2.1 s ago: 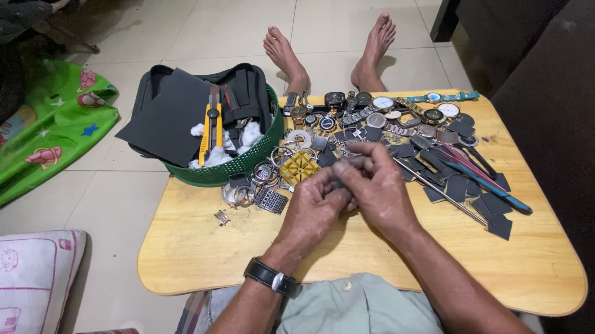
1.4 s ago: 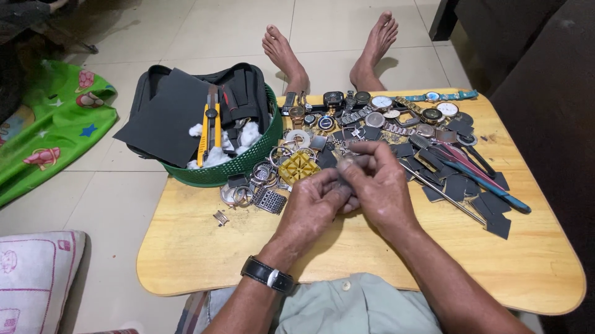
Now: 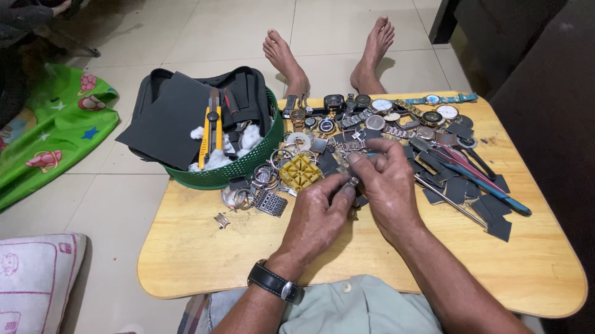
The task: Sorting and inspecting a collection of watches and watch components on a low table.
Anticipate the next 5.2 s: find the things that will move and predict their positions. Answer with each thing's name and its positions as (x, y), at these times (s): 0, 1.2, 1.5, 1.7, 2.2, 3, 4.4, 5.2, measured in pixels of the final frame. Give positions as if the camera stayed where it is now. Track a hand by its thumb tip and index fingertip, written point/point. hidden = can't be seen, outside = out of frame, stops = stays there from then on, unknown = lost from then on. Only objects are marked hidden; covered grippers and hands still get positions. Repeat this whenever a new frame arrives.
silver metal watch band: (352, 184) (349, 186) (351, 185) (349, 187) (356, 182) (351, 183) (335, 180) (341, 177)
small piece of dark sandpaper: (354, 165) (351, 166) (353, 167) (349, 169) (360, 161) (359, 166) (356, 167) (342, 158)
left hand: (350, 188)/(359, 175) (353, 192)/(362, 185) (355, 197)/(364, 187) (347, 194)/(357, 184) (353, 195)/(364, 185) (355, 187)/(361, 185) (339, 181)/(336, 164) (343, 181)/(352, 164)
right hand: (354, 156)/(367, 144) (351, 154)/(361, 144) (355, 154)/(358, 148) (347, 160)/(351, 151) (359, 150)/(366, 140) (356, 155)/(370, 140) (354, 154)/(357, 150) (339, 160)/(347, 146)

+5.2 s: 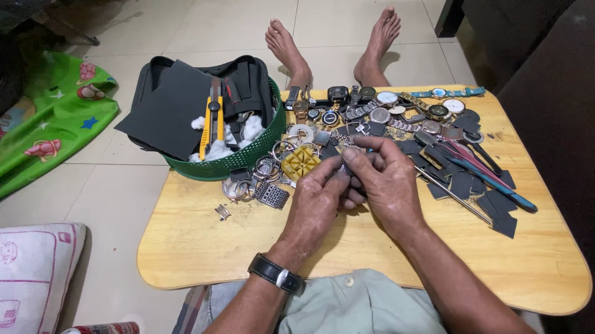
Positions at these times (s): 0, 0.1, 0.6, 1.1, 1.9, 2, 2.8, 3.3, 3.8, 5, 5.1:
silver metal watch band: (344, 171) (348, 173) (357, 177) (350, 177) (361, 173) (362, 174) (356, 178) (357, 175) (352, 174) stops
small piece of dark sandpaper: (346, 151) (351, 154) (360, 158) (353, 159) (363, 153) (363, 154) (349, 167) (359, 161) (350, 161) (352, 159) (352, 156)
left hand: (347, 174)/(356, 157) (351, 177)/(351, 151) (360, 187)/(364, 176) (353, 182)/(360, 173) (360, 184)/(367, 179) (362, 186)/(367, 182) (356, 179)/(364, 180) (352, 181)/(362, 181) (351, 179)/(360, 181) (332, 169)/(343, 179) (335, 174)/(342, 179)
right hand: (343, 152)/(352, 139) (346, 156)/(355, 139) (363, 145)/(371, 138) (354, 152)/(363, 136) (364, 143)/(370, 136) (365, 144)/(374, 135) (349, 156)/(357, 137) (360, 149)/(366, 137) (350, 155)/(362, 135) (348, 156)/(353, 146) (343, 160)/(348, 146)

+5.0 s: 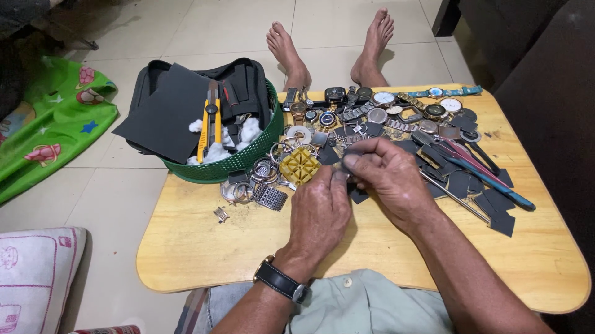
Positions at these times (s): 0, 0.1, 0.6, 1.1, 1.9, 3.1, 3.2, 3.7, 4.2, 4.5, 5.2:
left hand: (330, 170)/(341, 180) (333, 175)/(341, 180) (345, 179)/(348, 182) (345, 180)/(345, 184) (338, 176)/(347, 178) stops
right hand: (346, 157)/(351, 146) (341, 161)/(345, 147) (349, 151)/(350, 140) (342, 159)/(352, 142) (348, 150)/(356, 136) (345, 159)/(358, 141) (353, 148)/(360, 139) (349, 152)/(363, 134) (346, 157)/(359, 137) stops

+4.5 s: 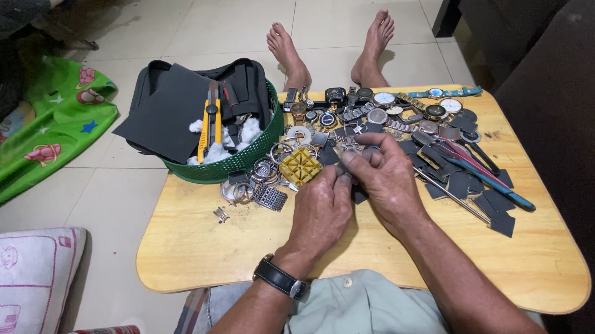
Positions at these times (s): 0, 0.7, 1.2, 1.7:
left hand: (336, 177)/(347, 179) (336, 175)/(348, 174) (349, 169)/(360, 178) (346, 173)/(342, 184)
right hand: (343, 156)/(358, 140) (343, 157)/(356, 137) (355, 146)/(362, 137) (349, 154)/(357, 139)

